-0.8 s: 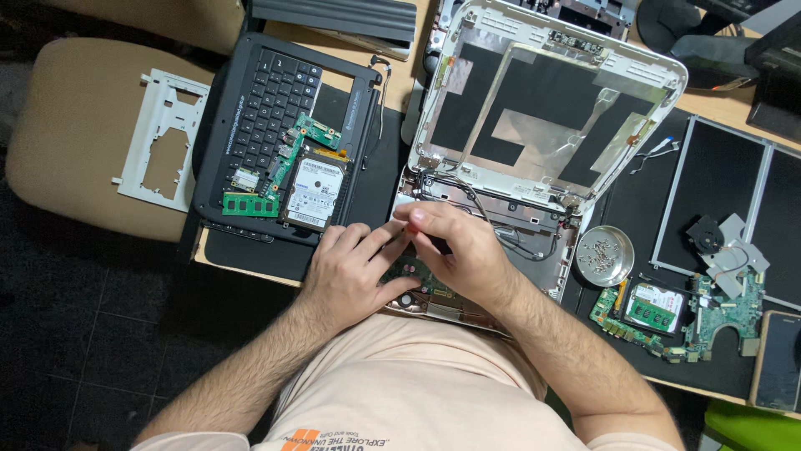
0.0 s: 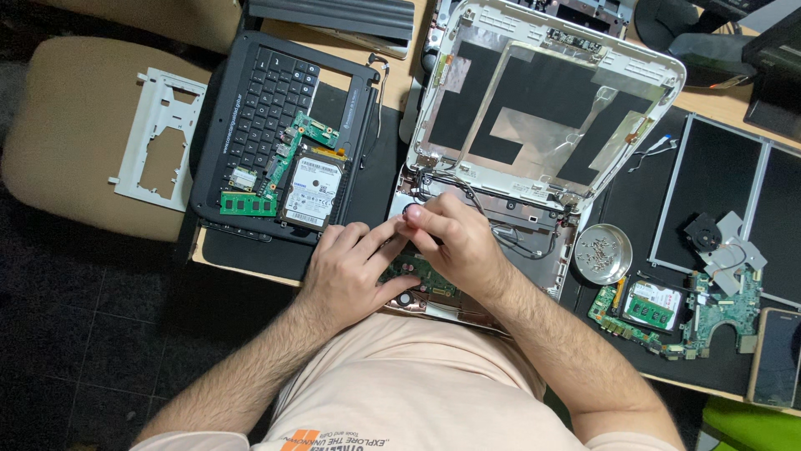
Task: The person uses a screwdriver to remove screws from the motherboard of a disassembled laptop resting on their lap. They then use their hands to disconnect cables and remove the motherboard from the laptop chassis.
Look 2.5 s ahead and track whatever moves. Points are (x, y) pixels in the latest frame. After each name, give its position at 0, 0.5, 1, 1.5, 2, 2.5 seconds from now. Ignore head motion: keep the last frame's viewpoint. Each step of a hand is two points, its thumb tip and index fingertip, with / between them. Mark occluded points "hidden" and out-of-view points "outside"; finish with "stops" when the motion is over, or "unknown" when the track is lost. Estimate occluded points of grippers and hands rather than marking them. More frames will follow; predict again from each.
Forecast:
right hand: (409, 225)/(408, 206) (408, 225)/(413, 210) (403, 233)/(409, 213) (405, 233)/(405, 222) (405, 229)/(409, 215) (418, 230)/(409, 227)

